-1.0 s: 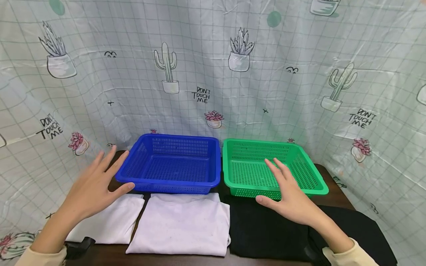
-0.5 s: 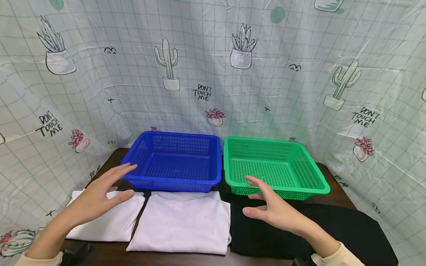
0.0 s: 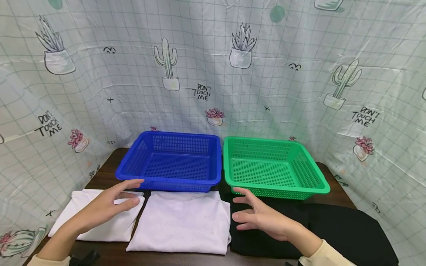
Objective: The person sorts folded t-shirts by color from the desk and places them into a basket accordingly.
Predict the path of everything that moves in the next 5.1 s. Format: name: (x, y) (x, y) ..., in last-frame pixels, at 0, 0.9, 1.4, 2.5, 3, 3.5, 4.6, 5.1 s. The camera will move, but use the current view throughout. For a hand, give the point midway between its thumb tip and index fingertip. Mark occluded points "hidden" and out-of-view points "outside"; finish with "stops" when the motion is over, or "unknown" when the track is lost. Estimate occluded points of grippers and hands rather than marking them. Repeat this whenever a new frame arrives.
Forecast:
pale lavender-white folded t-shirt: (183, 222) (183, 222) (183, 222) (180, 222) (180, 221) (177, 223) (169, 217) (164, 192)
left hand: (145, 188) (153, 201) (154, 200) (162, 208) (163, 210) (166, 209) (151, 200) (142, 174)
right hand: (234, 198) (226, 205) (224, 203) (208, 206) (206, 205) (199, 214) (198, 204) (198, 178)

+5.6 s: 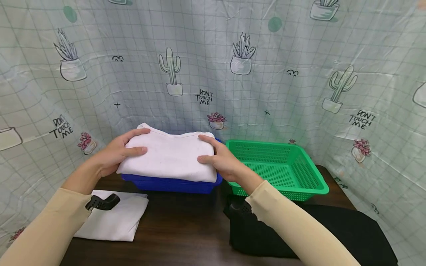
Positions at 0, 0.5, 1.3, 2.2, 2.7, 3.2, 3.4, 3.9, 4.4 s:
pale lavender-white folded t-shirt: (170, 154) (173, 152) (175, 158) (174, 163) (175, 166) (175, 167) (175, 167) (175, 167) (179, 167)
left hand: (153, 140) (159, 140) (164, 149) (166, 153) (166, 159) (166, 164) stops
right hand: (200, 147) (198, 145) (196, 151) (196, 157) (194, 162) (194, 168) (194, 168) (194, 166) (193, 163)

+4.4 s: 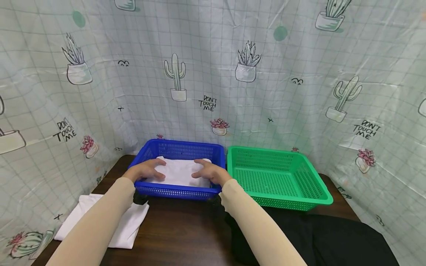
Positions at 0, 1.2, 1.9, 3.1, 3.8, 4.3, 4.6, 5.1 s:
white folded t-shirt: (125, 222) (125, 222) (125, 222) (129, 219) (137, 222) (144, 223) (144, 225) (148, 222)
left hand: (168, 170) (104, 187) (95, 207) (111, 204) (125, 207) (128, 209) (129, 211) (126, 206)
right hand: (195, 168) (163, 199) (158, 208) (153, 207) (156, 206) (157, 212) stops

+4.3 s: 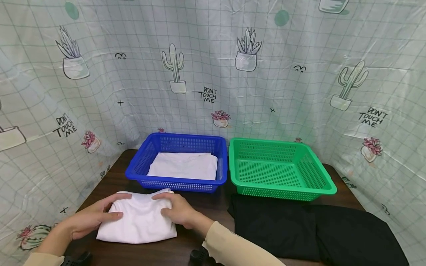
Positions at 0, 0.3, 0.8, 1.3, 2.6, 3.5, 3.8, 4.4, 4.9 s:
white folded t-shirt: (138, 217) (139, 219) (138, 214) (145, 190) (181, 157) (179, 161) (180, 164) stops
left hand: (131, 202) (133, 205) (129, 200) (131, 178) (171, 147) (171, 153) (172, 156) (172, 161) (173, 162)
right hand: (159, 205) (159, 210) (161, 208) (171, 183) (200, 153) (198, 157) (198, 160) (196, 165) (195, 166)

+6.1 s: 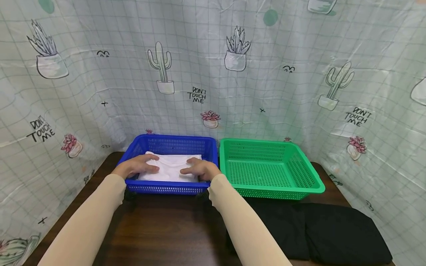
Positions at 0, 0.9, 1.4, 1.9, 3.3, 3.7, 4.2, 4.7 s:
black folded t-shirt: (275, 225) (275, 225) (275, 225) (275, 225) (265, 229) (262, 228) (261, 231) (258, 234)
left hand: (162, 163) (166, 153) (192, 162) (221, 198) (239, 212) (238, 215) (241, 218) (239, 220)
right hand: (186, 166) (200, 154) (257, 166) (296, 194) (284, 214) (278, 216) (277, 218) (271, 218)

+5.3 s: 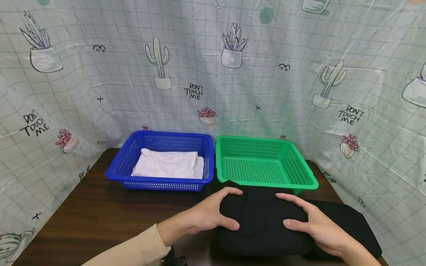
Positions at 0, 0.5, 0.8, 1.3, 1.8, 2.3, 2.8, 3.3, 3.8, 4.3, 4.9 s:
black folded t-shirt: (265, 219) (273, 182) (271, 160) (264, 159) (260, 163) (261, 165) (260, 168) stops
left hand: (243, 207) (251, 169) (252, 150) (247, 150) (245, 155) (246, 158) (246, 161) (245, 164) stops
right hand: (281, 205) (294, 171) (289, 153) (279, 150) (275, 156) (275, 159) (273, 163) (273, 166) stops

